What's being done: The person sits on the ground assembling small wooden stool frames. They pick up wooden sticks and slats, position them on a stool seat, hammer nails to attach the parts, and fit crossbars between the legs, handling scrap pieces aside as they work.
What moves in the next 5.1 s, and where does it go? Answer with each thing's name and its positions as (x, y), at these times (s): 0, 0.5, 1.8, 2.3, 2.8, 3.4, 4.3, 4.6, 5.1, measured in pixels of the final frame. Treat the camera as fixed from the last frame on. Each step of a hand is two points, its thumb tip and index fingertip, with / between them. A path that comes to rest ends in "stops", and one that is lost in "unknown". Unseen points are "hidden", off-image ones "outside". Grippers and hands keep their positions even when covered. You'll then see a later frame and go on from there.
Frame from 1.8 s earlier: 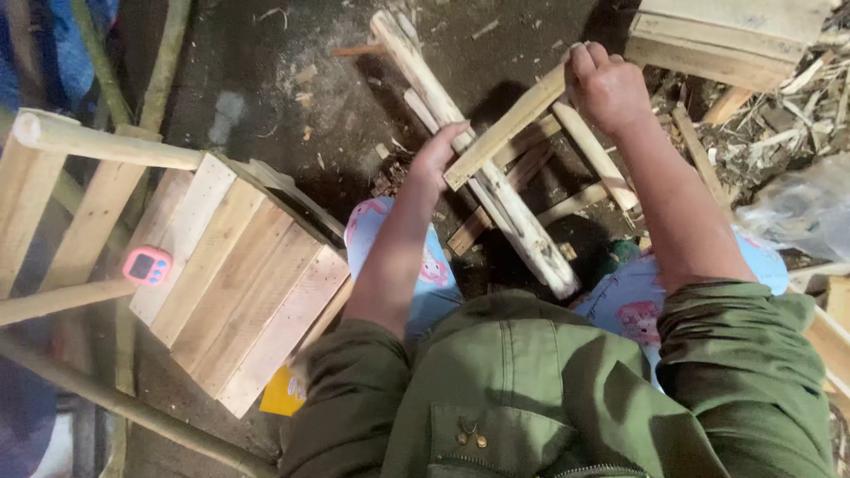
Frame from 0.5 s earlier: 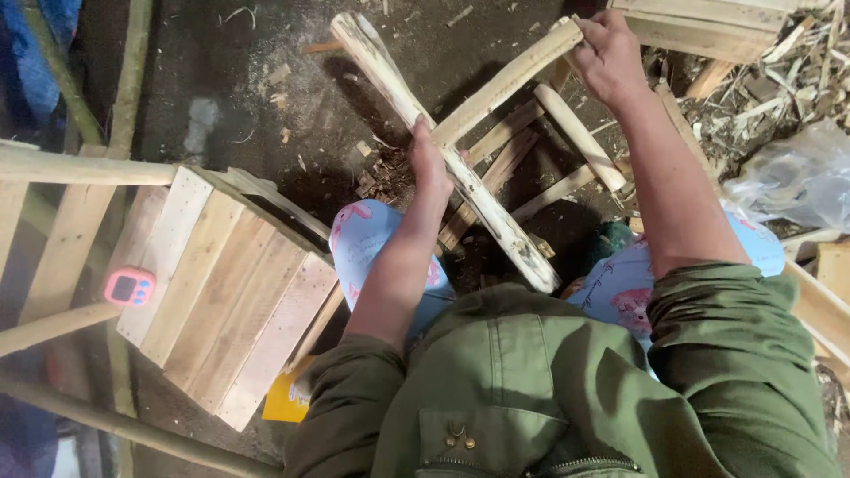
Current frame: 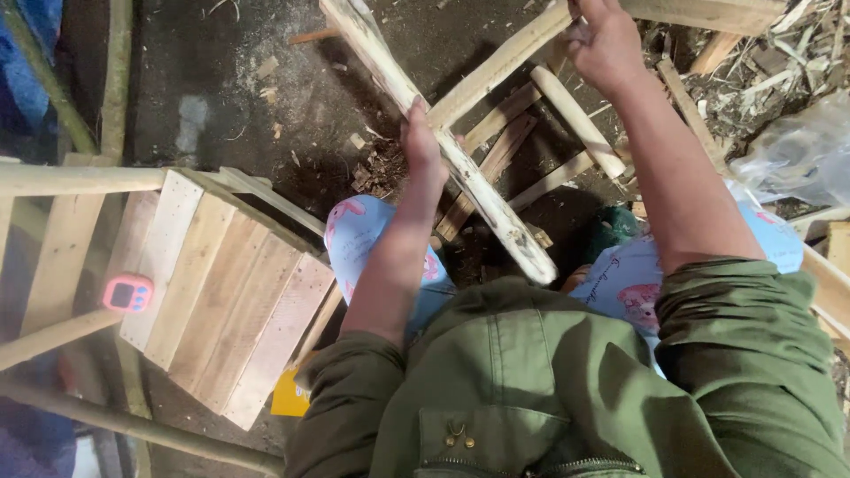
flat wooden slat: (501, 65) (548, 44) hidden hidden (585, 48) (546, 34) (540, 52) stops
unfinished wooden chair frame: (494, 146) (539, 125) (525, 82) (530, 106) (534, 131) (520, 121) stops
left hand: (413, 104)/(425, 101) (446, 32)/(458, 43) unknown
right hand: (578, 43)/(570, 6) (643, 65)/(647, 11) (629, 34)/(649, 4) unknown

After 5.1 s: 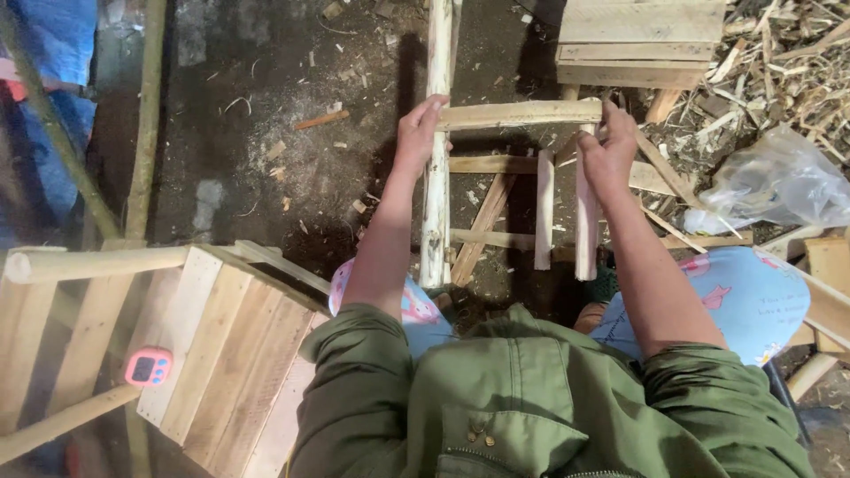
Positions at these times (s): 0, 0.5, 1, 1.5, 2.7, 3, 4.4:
flat wooden slat: (519, 114) (519, 112) (514, 113) (511, 112) (507, 114) (512, 109) (464, 50)
left hand: (436, 102)/(443, 92) (442, 102)/(444, 95) (447, 119)/(439, 93) (442, 116)/(438, 96) (436, 121)/(429, 79) (445, 123)/(462, 94) (448, 128)/(430, 113)
right hand: (579, 133)/(601, 101) (587, 138)/(599, 97) (587, 141)/(599, 98) (580, 140)/(593, 95) (576, 141)/(593, 101) (574, 140)/(593, 96) (554, 155)/(590, 104)

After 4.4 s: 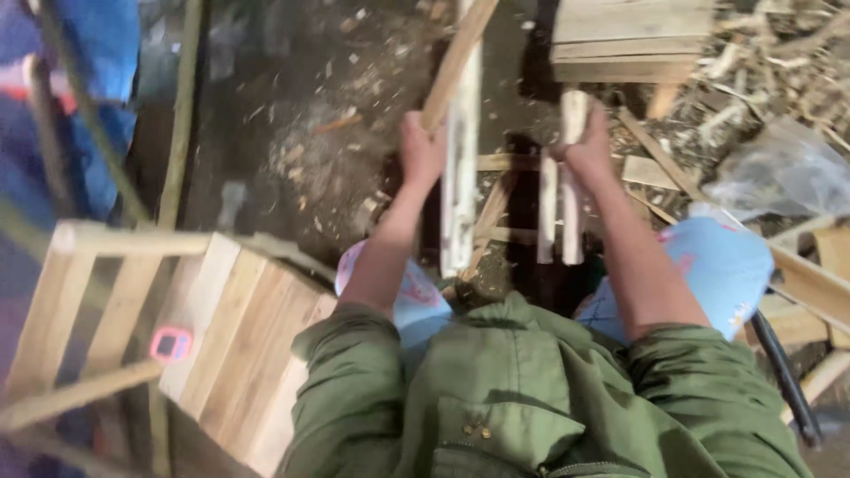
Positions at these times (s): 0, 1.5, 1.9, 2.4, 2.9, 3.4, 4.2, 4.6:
flat wooden slat: (458, 56) (404, 45) (418, 22) (361, 41) (341, 139) (358, 132) (376, 117) (370, 114)
unfinished wooden chair frame: (509, 165) (475, 106) (481, 111) (479, 94) stops
left hand: (444, 130)/(428, 116) (434, 102)/(411, 98) (448, 91)/(416, 80) (398, 87)/(395, 86) (376, 168)/(373, 161) (386, 164)/(381, 155) (407, 157)/(400, 146) (404, 158)/(396, 149)
right hand: (548, 153)/(581, 103) (537, 58)/(534, 14) (554, 75)/(557, 17) outside (727, 228)/(760, 201) (729, 208)/(731, 206) (764, 210)/(755, 187) (794, 180)/(786, 165)

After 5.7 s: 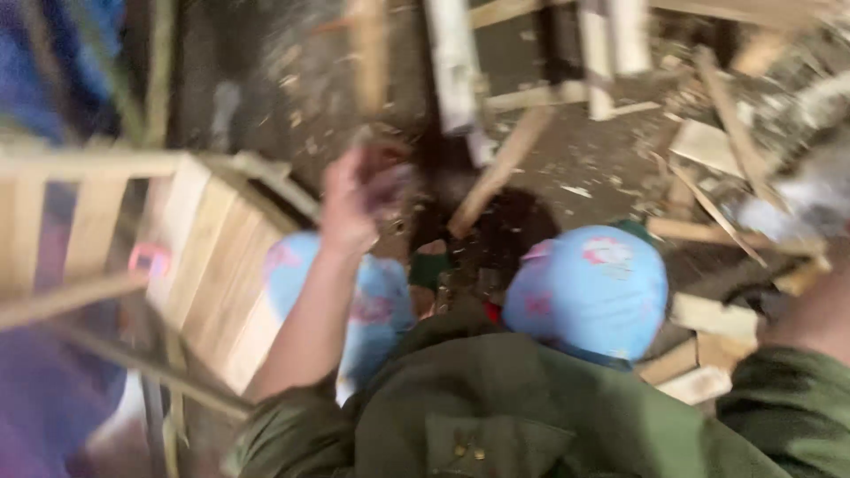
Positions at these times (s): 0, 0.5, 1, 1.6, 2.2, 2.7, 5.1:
flat wooden slat: (369, 50) (124, 215) (164, 198) outside outside (171, 42) outside
unfinished wooden chair frame: (529, 46) (529, 46) (529, 46) (529, 46) (409, 11) (261, 68) (297, 101)
small plank-top stool: (730, 13) (730, 13) (730, 13) (730, 13) (730, 13) (730, 13) outside
left hand: (410, 167)/(404, 146) (199, 229)/(223, 212) (268, 240)/(283, 232) (340, 14)/outside (356, 3)/outside (215, 93)/(216, 71) (497, 10)/(490, 2)

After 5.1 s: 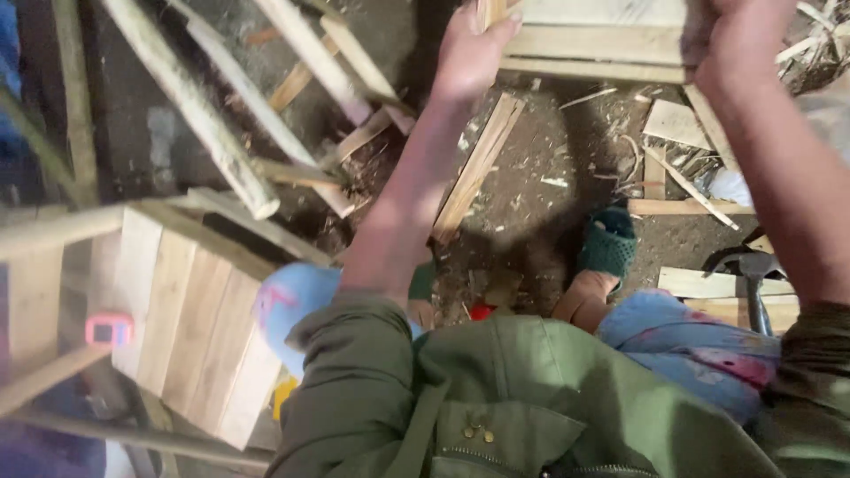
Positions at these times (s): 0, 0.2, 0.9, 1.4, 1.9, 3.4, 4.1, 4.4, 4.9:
flat wooden slat: (494, 11) (459, 75) (463, 117) (487, 102) (542, 143) (518, 169) (518, 169) (513, 168) (512, 163)
small plank-top stool: (604, 24) (563, 91) (534, 151) (551, 153) (532, 152) stops
small metal nails: hidden hidden hidden hidden (598, 215) (567, 225) (573, 160) (586, 146) (599, 130)
left hand: (511, 22)/(499, 9) (479, 113)/(479, 89) (471, 185)/(471, 174) (480, 179)/(477, 168) (501, 185)/(482, 161) (564, 226)/(566, 220) (569, 161)/(573, 162) (594, 147)/(586, 142) (588, 141)/(592, 137)

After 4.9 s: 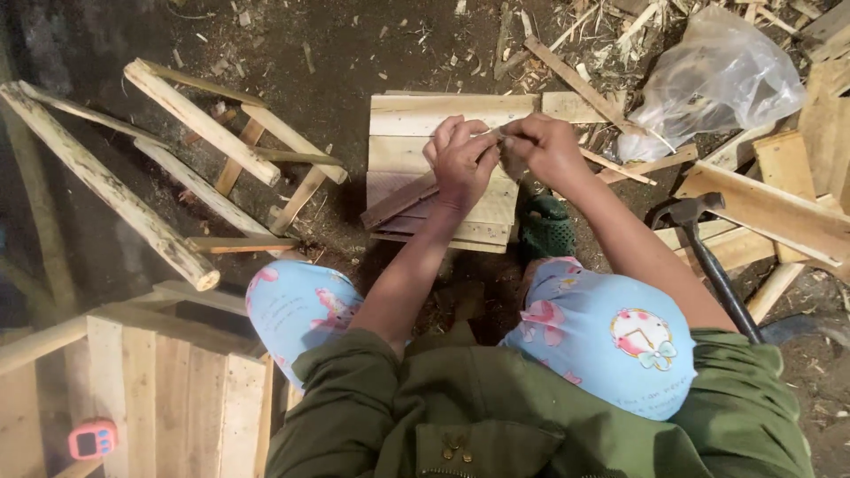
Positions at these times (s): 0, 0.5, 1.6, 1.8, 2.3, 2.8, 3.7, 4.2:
flat wooden slat: (433, 181) (436, 172) (454, 152) stops
small metal nails: (501, 135) (547, 123) (537, 106) (532, 105) (527, 104) (517, 112) (500, 120) (512, 121)
left hand: (498, 147)/(499, 142) (505, 170)/(494, 136) (522, 136)/(517, 111) (522, 135)/(518, 109) (524, 133)/(522, 107) (519, 120)/(518, 114) (524, 113)/(521, 118) (529, 115)/(526, 123)
right hand: (507, 144)/(506, 141) (550, 120)/(554, 120) (535, 109)/(537, 108) (534, 106)/(535, 105) (526, 107)/(530, 107) (525, 112)/(527, 113) (782, 283)/(790, 273) (701, 274)/(717, 268)

